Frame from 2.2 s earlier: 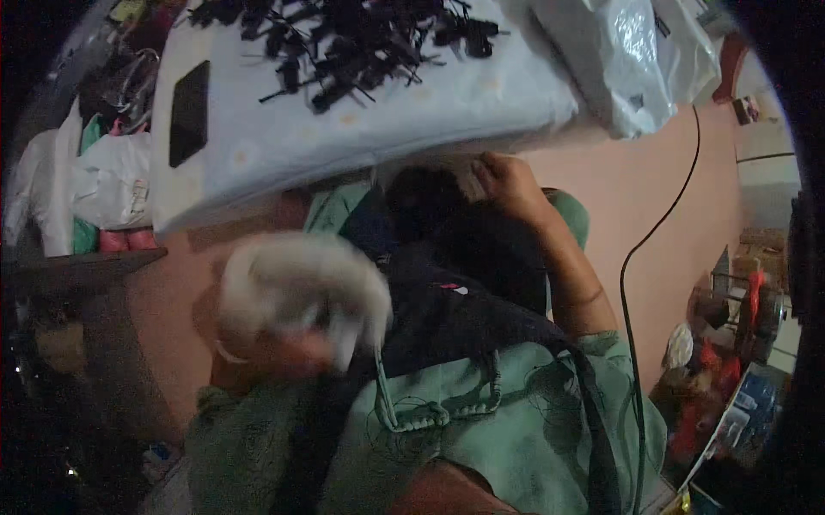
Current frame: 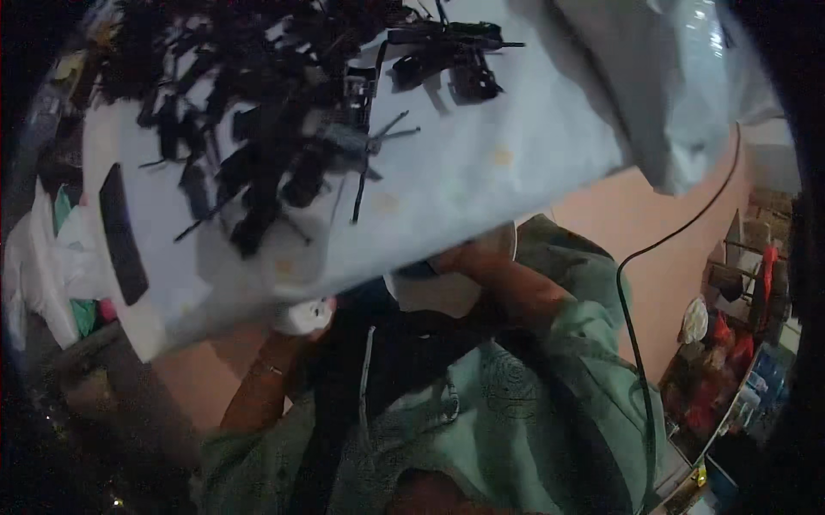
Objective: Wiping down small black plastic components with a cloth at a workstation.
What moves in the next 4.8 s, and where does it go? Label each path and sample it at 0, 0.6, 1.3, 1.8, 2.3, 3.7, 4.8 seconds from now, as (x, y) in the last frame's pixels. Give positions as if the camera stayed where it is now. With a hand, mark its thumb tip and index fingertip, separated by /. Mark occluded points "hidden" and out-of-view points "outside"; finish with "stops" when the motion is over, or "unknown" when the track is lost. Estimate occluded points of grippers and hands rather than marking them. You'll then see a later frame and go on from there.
white wiping cloth: (304, 315) (329, 396) (299, 436) (309, 373) (296, 350) (304, 300) (311, 331)
small black plastic component: hidden hidden (355, 429) (365, 347) (337, 323) hidden hidden
small black plastic component: hidden hidden hidden hidden hidden (364, 114) (363, 298)
left hand: (323, 302)/(321, 289) (379, 412)/(380, 367) (348, 437)/(354, 426) (367, 370)/(360, 342) (361, 343)/(346, 318) (356, 291)/(350, 252) (376, 329)/(365, 297)
right hand: (425, 248)/(422, 236) (422, 369)/(419, 372) (390, 463)/(395, 465) (395, 366)/(412, 358) (401, 343)/(399, 325) (364, 145)/(381, 111) (387, 314)/(412, 311)

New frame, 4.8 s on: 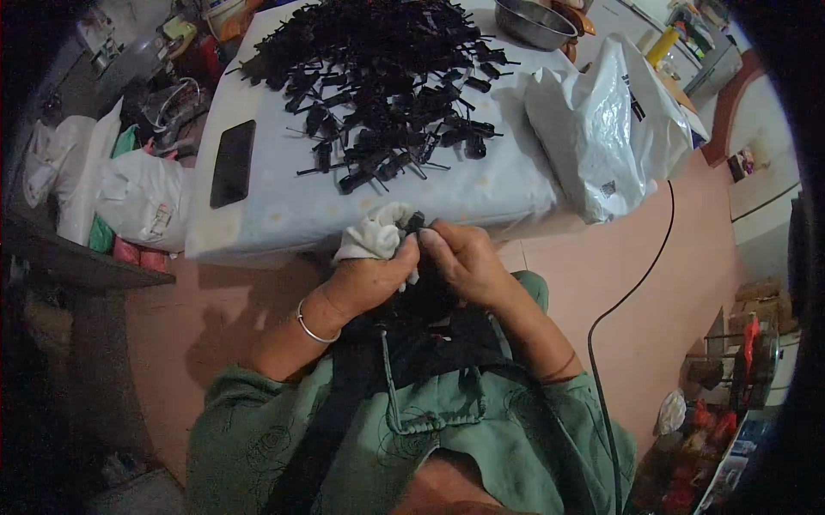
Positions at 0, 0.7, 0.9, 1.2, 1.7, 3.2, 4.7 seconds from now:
white wiping cloth: (375, 237) (369, 230) (369, 233) (379, 246) (379, 242) (381, 215) (372, 231)
small black plastic component: (414, 224) (393, 216) (391, 219) (408, 237) (406, 246) (424, 200) (403, 222)
left hand: (414, 244)/(414, 226) (399, 231)/(400, 207) (396, 232)/(400, 202) (410, 255)/(419, 223) (401, 255)/(412, 235) (422, 213)/(420, 194) (409, 235)/(405, 212)
right hand: (424, 234)/(434, 247) (430, 257)/(432, 246) (433, 258)/(433, 249) (426, 256)/(433, 259) (421, 250)/(427, 256) (454, 237)/(447, 225) (430, 234)/(423, 238)

